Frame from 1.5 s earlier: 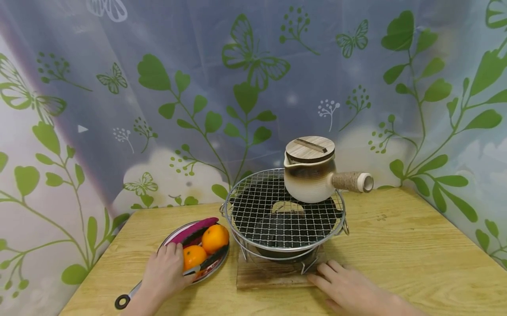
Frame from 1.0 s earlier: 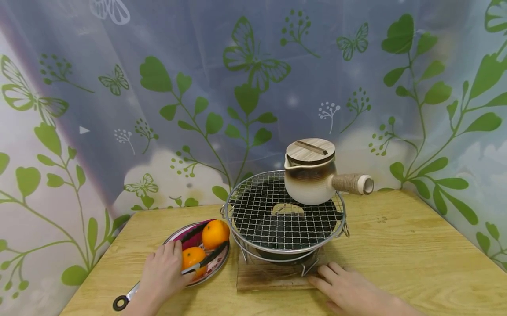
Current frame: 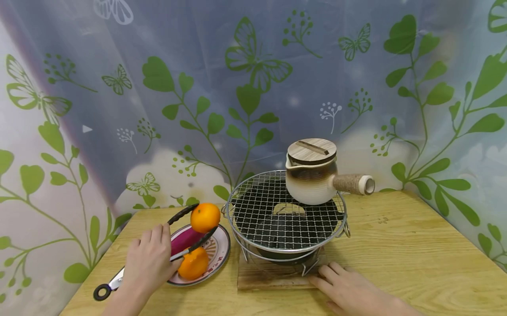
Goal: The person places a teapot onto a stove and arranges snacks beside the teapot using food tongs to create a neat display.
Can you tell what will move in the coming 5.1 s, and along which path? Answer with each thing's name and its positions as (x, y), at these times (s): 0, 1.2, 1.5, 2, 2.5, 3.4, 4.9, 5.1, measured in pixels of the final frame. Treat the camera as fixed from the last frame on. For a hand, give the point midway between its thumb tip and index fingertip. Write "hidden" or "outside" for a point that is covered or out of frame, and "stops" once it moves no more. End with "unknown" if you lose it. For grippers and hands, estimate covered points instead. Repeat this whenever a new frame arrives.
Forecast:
metal food tongs with black tips: (179, 255) (174, 241) (181, 241) (195, 242) (208, 246) (237, 251) (266, 247) (266, 247)
orange: (205, 218) (209, 196) (219, 196) (236, 198) (251, 201) (287, 210) (314, 214) (313, 214)
left hand: (179, 238) (177, 222) (183, 220) (196, 222) (208, 224) (241, 227) (267, 224) (267, 224)

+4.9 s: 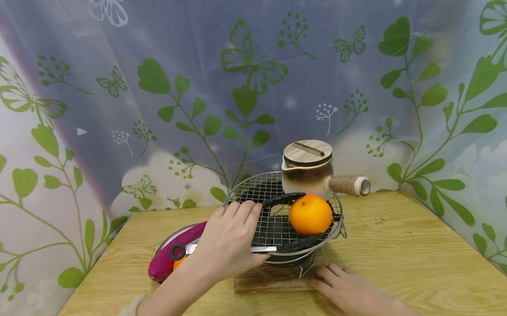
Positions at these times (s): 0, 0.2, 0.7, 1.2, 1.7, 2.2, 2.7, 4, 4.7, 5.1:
metal food tongs with black tips: (262, 249) (262, 249) (261, 250) (261, 250) (261, 251) (257, 255) (252, 256) (199, 237) (171, 230) (165, 240)
left hand: (264, 226) (263, 226) (262, 227) (262, 227) (261, 227) (260, 230) (254, 230) (201, 215) (173, 211) (167, 225)

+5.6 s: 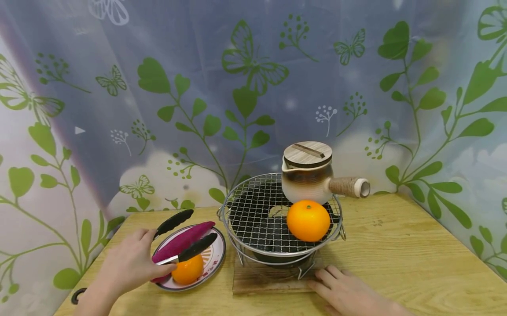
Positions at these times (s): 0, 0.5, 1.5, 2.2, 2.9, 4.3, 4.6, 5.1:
metal food tongs with black tips: (166, 262) (166, 275) (166, 285) (167, 286) (167, 284) (158, 256) (160, 251) (173, 243)
orange: (188, 268) (188, 268) (188, 268) (188, 268) (188, 265) (190, 227) (194, 221) (209, 212)
left hand: (171, 245) (172, 258) (168, 269) (168, 271) (170, 271) (164, 240) (167, 233) (178, 225)

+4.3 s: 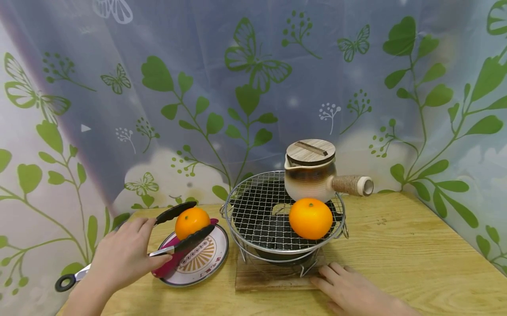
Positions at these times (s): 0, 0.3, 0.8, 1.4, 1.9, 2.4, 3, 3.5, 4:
metal food tongs with black tips: (162, 252) (163, 247) (177, 240) (197, 238) (211, 241) (216, 242) (220, 243) stops
orange: (193, 224) (197, 218) (211, 210) (234, 210) (248, 214) (256, 217) (259, 218) (262, 218) (263, 219)
left hand: (168, 236) (170, 230) (182, 222) (203, 219) (216, 220) (223, 220) (226, 222) stops

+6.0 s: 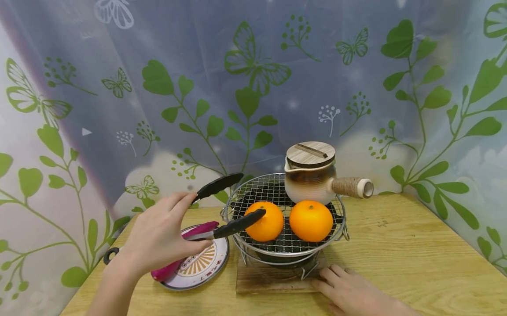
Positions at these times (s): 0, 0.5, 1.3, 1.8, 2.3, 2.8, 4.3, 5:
metal food tongs with black tips: (200, 236) (190, 232) (171, 230) (170, 236) (171, 247) (167, 257) (167, 275) (165, 280)
left hand: (206, 215) (196, 213) (175, 212) (174, 223) (173, 236) (168, 248) (168, 265) (165, 268)

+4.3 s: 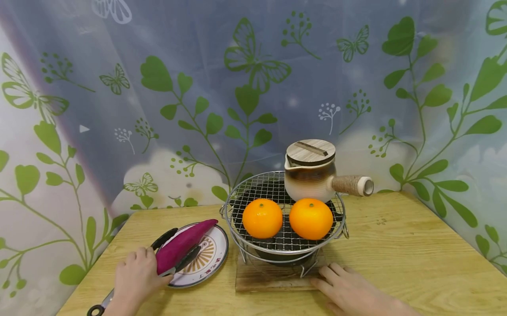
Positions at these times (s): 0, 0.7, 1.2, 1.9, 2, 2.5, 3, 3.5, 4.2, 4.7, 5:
metal food tongs with black tips: (166, 273) (164, 278) (162, 277) (161, 277) (161, 277) (158, 270) (160, 263) (163, 253) (162, 237) (169, 228) (174, 221)
purple sweet potato: (180, 245) (180, 245) (180, 246) (180, 245) (180, 244) (176, 236) (179, 230) (185, 219) (188, 200) (195, 191) (201, 185)
left hand: (167, 263) (165, 266) (162, 268) (161, 267) (162, 266) (159, 260) (161, 251) (164, 240) (164, 223) (170, 213) (175, 206)

